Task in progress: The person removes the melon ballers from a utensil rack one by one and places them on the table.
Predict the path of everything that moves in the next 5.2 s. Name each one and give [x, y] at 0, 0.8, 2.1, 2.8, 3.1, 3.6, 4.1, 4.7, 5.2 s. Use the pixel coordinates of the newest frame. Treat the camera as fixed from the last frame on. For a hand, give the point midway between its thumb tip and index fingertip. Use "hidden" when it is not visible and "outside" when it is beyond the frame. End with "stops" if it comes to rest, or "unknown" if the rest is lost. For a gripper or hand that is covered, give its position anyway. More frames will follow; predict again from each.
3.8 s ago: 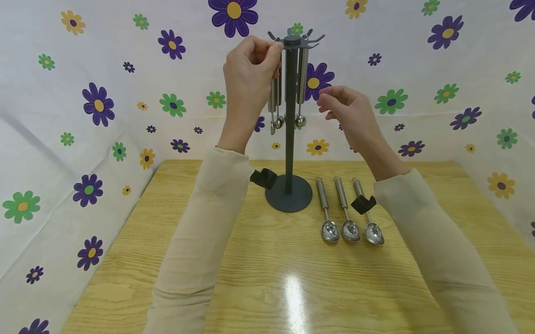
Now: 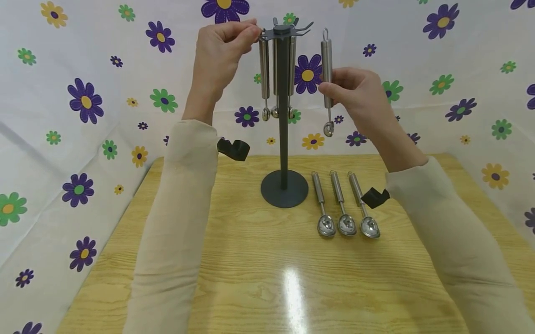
small steel melon baller: [327, 83] [372, 144] [404, 183] [405, 197] [397, 204] [392, 210] stops
left hand: [259, 36] [260, 36] [263, 31] [271, 39] stops
right hand: [320, 88] [362, 145] [391, 178] [389, 190] [383, 196] [378, 200] [375, 203] [376, 199] [377, 180]

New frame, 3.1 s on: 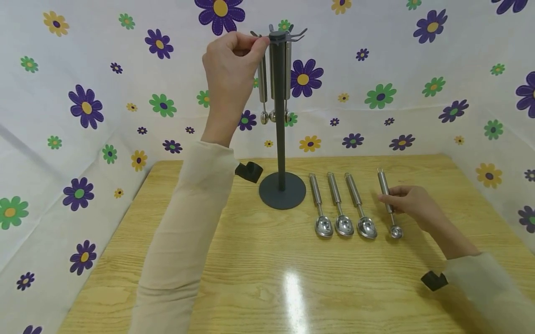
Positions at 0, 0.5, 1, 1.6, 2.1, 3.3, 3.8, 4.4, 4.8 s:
small steel melon baller: [388, 202] [383, 208] [380, 209] [377, 211] stops
small oval steel melon baller: [288, 80] [288, 80] [288, 80] [288, 80] [288, 80] [288, 80] [291, 83] [299, 83] [312, 76]
left hand: [266, 47] [265, 47] [265, 47] [265, 47] [264, 47] [255, 45] stops
right hand: [378, 196] [374, 200] [371, 204] [372, 200] [372, 180] [309, 105] [294, 86] [295, 88] [307, 83]

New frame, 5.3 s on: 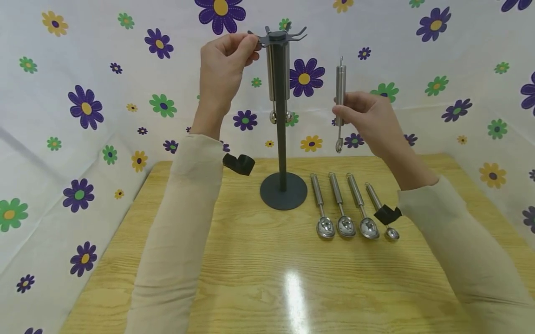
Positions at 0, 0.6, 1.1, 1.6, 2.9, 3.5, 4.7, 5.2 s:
small oval steel melon baller: [340, 106] [381, 149] [384, 165] [390, 178] [401, 209] [397, 211] stops
right hand: [333, 109] [372, 149] [378, 167] [381, 177] [393, 199] [389, 204] [388, 205] [390, 199]

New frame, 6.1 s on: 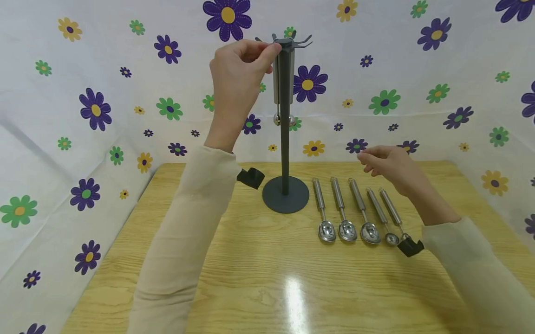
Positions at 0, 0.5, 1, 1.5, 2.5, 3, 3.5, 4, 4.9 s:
small fluted steel melon baller: [292, 84] [292, 84] [292, 84] [294, 86] [331, 72] [359, 105] [386, 147] [397, 170] [411, 199]
left hand: [276, 53] [273, 52] [265, 50] stops
right hand: [357, 157] [329, 128] [311, 101] [293, 90] [325, 79] [352, 110] [379, 147] [391, 168] [404, 192]

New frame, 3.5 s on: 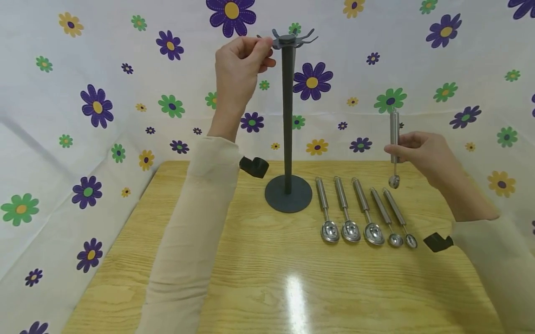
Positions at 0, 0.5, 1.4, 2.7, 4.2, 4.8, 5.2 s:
small fluted steel melon baller: [395, 148] [406, 171] [419, 201] [419, 220] [416, 228] stops
right hand: [385, 147] [396, 168] [409, 193] [407, 215] [394, 193] [352, 150] [332, 118]

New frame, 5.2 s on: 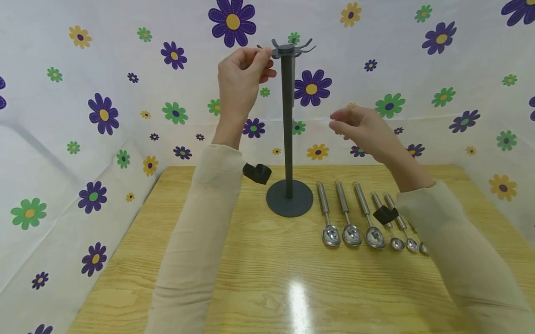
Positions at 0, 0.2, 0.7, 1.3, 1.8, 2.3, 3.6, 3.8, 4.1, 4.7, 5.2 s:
tiny steel melon baller: [293, 88] [293, 88] [293, 88] [293, 88] [297, 85] [301, 82] [356, 136] [367, 148] [381, 163] [409, 187] [429, 204]
right hand: [331, 123] [319, 108] [303, 92] [285, 90] [292, 87] [297, 86] [351, 139] [363, 150] [376, 163] [400, 183] [419, 198]

